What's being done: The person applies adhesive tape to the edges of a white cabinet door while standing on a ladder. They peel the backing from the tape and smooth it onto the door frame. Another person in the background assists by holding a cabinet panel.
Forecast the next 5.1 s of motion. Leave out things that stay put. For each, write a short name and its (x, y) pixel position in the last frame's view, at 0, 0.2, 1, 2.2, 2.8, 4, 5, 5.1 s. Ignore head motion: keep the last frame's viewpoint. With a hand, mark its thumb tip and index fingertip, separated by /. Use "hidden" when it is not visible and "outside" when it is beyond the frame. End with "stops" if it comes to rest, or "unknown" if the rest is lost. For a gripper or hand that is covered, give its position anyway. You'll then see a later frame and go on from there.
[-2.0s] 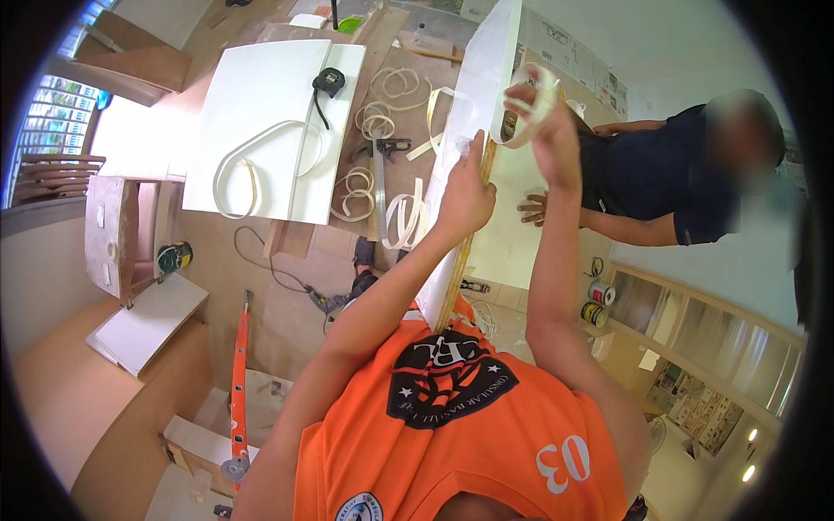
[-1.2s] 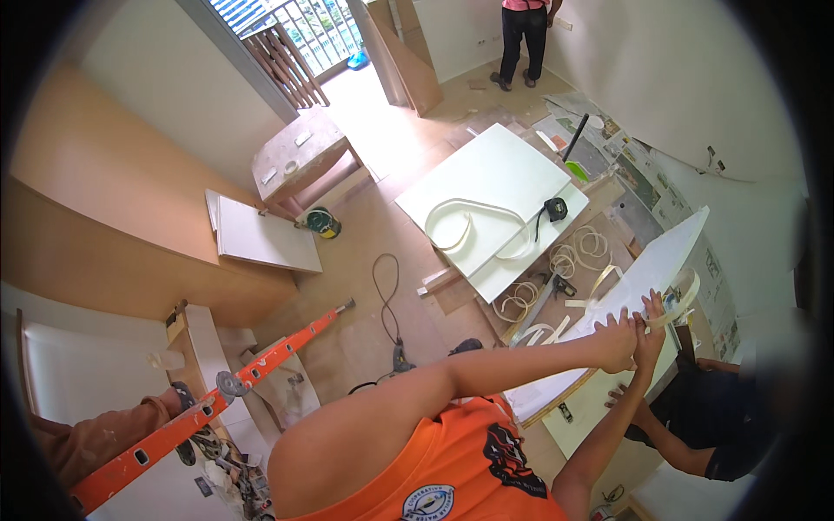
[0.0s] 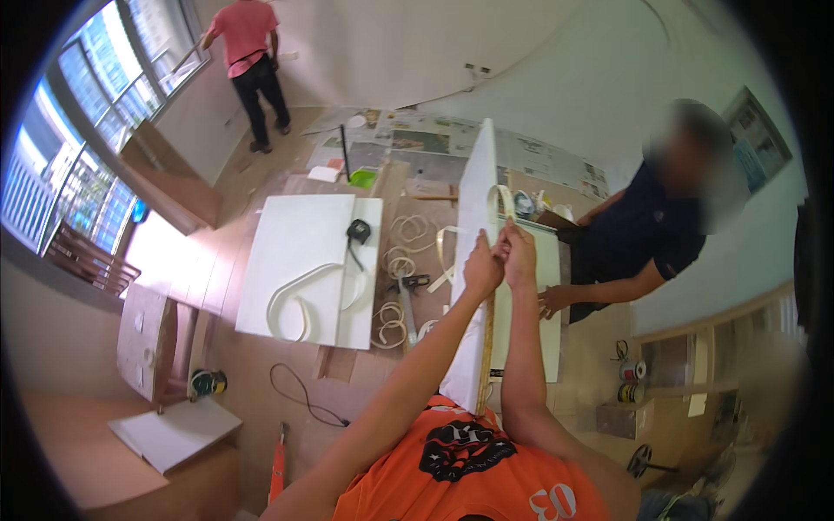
white cabinet door: (474, 260) (473, 248) (479, 257) (454, 325) (455, 310) (476, 289) (478, 301) (483, 297)
long curled edge banding strip: (502, 208) (498, 208) (524, 159) (451, 247) (453, 269) (478, 262) (505, 214) (558, 174)
left hand: (502, 254)/(478, 230) (499, 254)/(477, 226) (500, 264)/(483, 234) (458, 331)/(450, 298) (443, 347)/(439, 311) (477, 320)/(471, 302) (485, 325)/(474, 287) (485, 324)/(476, 286)
right hand: (510, 220)/(504, 236) (505, 217)/(499, 235) (531, 165)/(523, 182) (452, 295)/(451, 283) (442, 314)/(444, 302) (488, 289)/(486, 317) (539, 220)/(533, 244) (564, 191)/(557, 206)

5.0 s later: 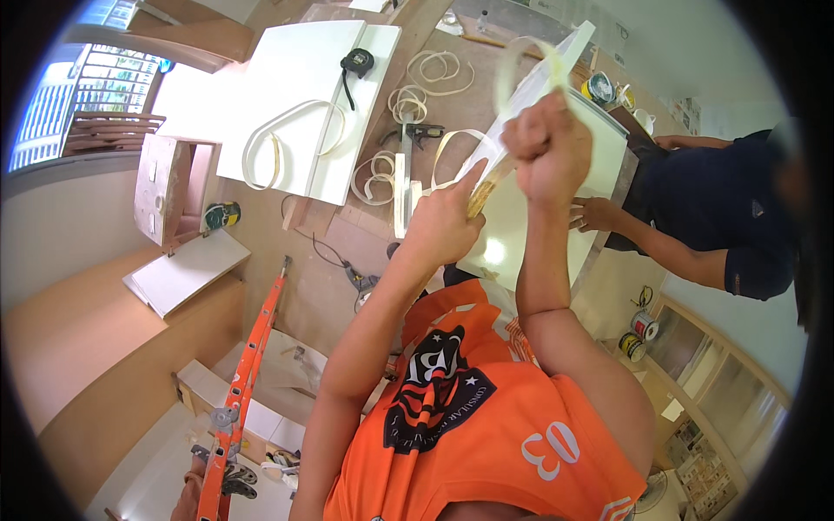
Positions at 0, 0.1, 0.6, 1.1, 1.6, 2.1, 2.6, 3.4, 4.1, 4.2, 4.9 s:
white cabinet door: (480, 182) (487, 180) (475, 173) (505, 154) (484, 144) (488, 147) (485, 151) (503, 118) (499, 110) (502, 114) (493, 119)
long curled edge banding strip: (537, 68) (650, 44) (530, 99) (541, 70) (544, 54) (553, 47) (567, 27) (604, 4) outside outside (558, 18)
left hand: (478, 219)/(481, 162) (478, 218)/(482, 161) (471, 207)/(470, 152) (503, 165)/(497, 138) (506, 172)/(500, 133) (490, 164)/(486, 127) (492, 159)/(492, 103) (538, 129)/(534, 93) (525, 114)/(520, 76) (523, 113)/(517, 77) (530, 124)/(524, 88)
right hand: (597, 100)/(575, 134) (655, 78)/(636, 95) (519, 92)/(493, 95) (545, 95)/(523, 127) (567, 65)/(554, 102) outside (531, 58)/(501, 67) (591, 40)/(568, 62) outside outside (584, 13)/(565, 30)

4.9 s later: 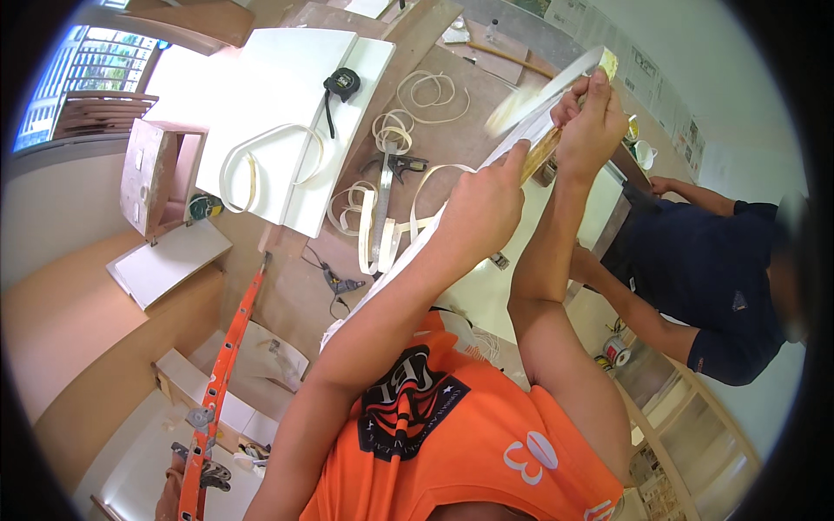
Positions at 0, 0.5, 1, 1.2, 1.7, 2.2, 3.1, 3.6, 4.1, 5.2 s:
white cabinet door: (476, 182) (506, 174) (491, 169) (460, 201) (454, 209) (412, 248) (426, 251) (478, 194) (498, 195) (481, 202)
long curled edge banding strip: (573, 76) (592, 48) (615, 29) (622, 22) (572, 55) (576, 47) (568, 36) (575, 28) (592, 24) (546, 27)
left hand: (515, 194)/(517, 151) (511, 187)/(513, 145) (513, 187)/(514, 148) (513, 190)/(518, 149) (508, 201)/(483, 145) (412, 285)/(397, 256) (410, 304)/(387, 275) (560, 117)/(542, 74) (545, 116)/(554, 70) (539, 98)/(554, 53)
right hand: (607, 75)/(579, 91) (650, 7)/(633, 15) (659, 7)/(640, 13) (649, 24)/(626, 14) (572, 55)/(569, 52) (587, 59)/(575, 48) (573, 52)/(561, 46) (597, 27)/(581, 27) (610, 26)/(596, 28) (598, 1)/(591, 4)

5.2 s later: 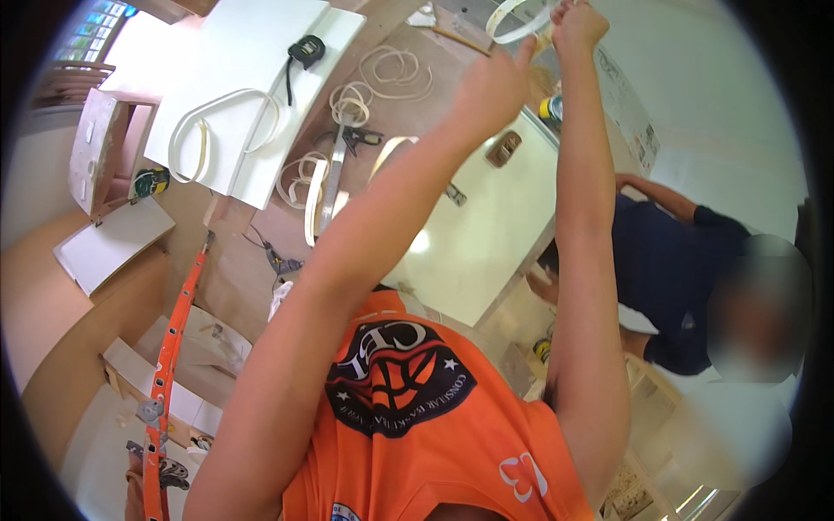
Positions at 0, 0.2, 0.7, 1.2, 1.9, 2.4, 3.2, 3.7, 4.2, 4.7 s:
white cabinet door: (437, 176) (437, 181) (424, 182) (427, 179) (443, 173) (371, 190) (255, 316) (195, 380) (208, 302) (261, 285)
long curled edge banding strip: (519, 18) (530, 25) (592, 26) (535, 24) (556, 24) (515, 11) (53, 257) (100, 344) (176, 263) (245, 247)
short curled edge banding strip: (391, 150) (391, 150) (391, 150) (391, 150) (391, 150) (422, 187) (337, 335) (279, 388) hidden hidden
left hand: (505, 80)/(526, 41) (505, 79)/(534, 41) (529, 110)/(564, 71) (505, 82)/(542, 51) (537, 99)/(517, 60) (458, 122)/(444, 91) (207, 373)/(184, 333) (151, 367)/(143, 336) (163, 289)/(183, 290) (225, 254)/(231, 249)
right hand: (577, 1)/(570, 3) (585, 1)/(572, 5) (611, 20)/(596, 23) (592, 6)/(583, 10) (580, 49)/(596, 40) (463, 134)/(479, 121) (354, 216)/(355, 153) (212, 397)/(202, 379) (239, 320)/(246, 307) (280, 301)/(289, 293)

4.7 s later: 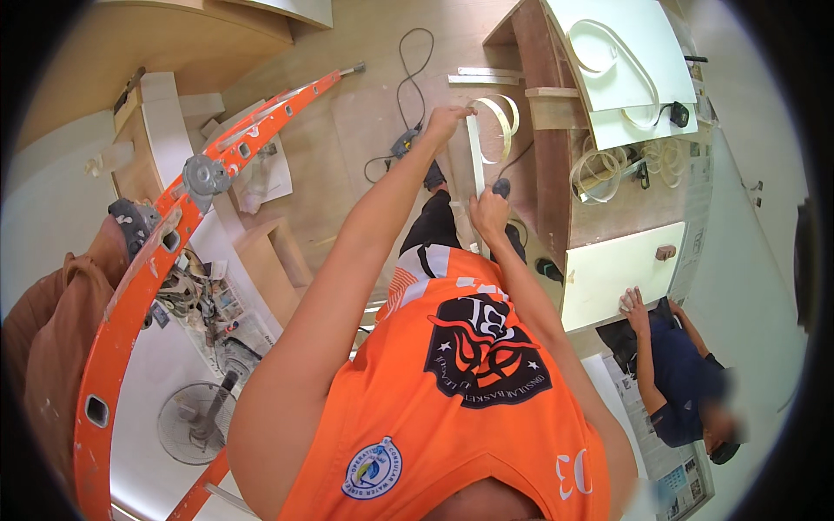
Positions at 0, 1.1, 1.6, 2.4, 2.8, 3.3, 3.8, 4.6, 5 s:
white cabinet door: (469, 167) (463, 145) (467, 148) (466, 151) (465, 141) (465, 154) (466, 155) (457, 156) (461, 145)
long curled edge banding strip: (495, 128) (481, 105) (470, 88) (435, 86) (474, 101) (495, 70) (502, 73) (496, 51) (753, 144)
left hand: (470, 111)/(475, 113) (463, 92)/(471, 98) (458, 84)/(466, 98) (439, 97)/(437, 100) (450, 101)/(456, 106) (500, 138)/(471, 113) (509, 138)/(482, 112) (506, 133)/(480, 112) (488, 133)/(477, 110)
right hand: (472, 195)/(484, 197) (452, 131)/(464, 128) (447, 136)/(458, 140) (435, 145)/(448, 136) (455, 138)/(467, 134) (491, 80)/(482, 95) (487, 74)/(485, 83) (519, 52)/(519, 62) (741, 112)/(724, 99)

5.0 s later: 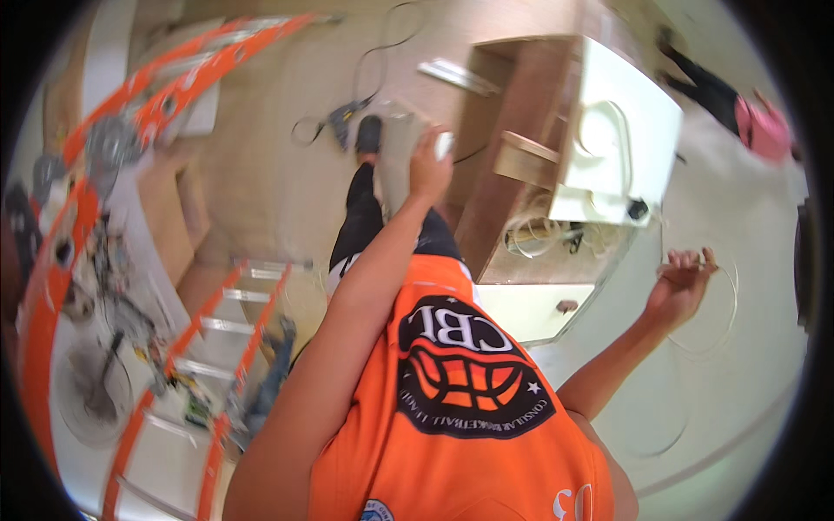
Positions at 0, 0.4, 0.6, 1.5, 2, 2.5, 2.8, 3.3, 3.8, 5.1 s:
white cabinet door: (410, 156) (405, 178) (400, 178) (396, 159) (391, 112) (371, 10) outside outside outside outside
long curled edge banding strip: (701, 300) (562, 267) (560, 270) (560, 270) (560, 270) (560, 270) (560, 270) (560, 270) (560, 270) hidden
short curled edge banding strip: hidden hidden hidden (398, 223) (395, 199) (406, 130) (377, 88) (536, 283) (523, 295) hidden
left hand: (445, 154)/(445, 127) (424, 146)/(411, 112) (420, 148)/(399, 112) (390, 177)/(386, 161) (369, 107)/(365, 91) outside outside outside outside outside
right hand: (707, 271)/(698, 251) (563, 264)/(570, 270) (514, 273)/(517, 266) (440, 239)/(437, 231) (433, 221)/(432, 213) (431, 152)/(439, 132) (398, 132)/(407, 128) (559, 318)/(553, 309) (554, 311)/(566, 337) (728, 167)/(725, 170)

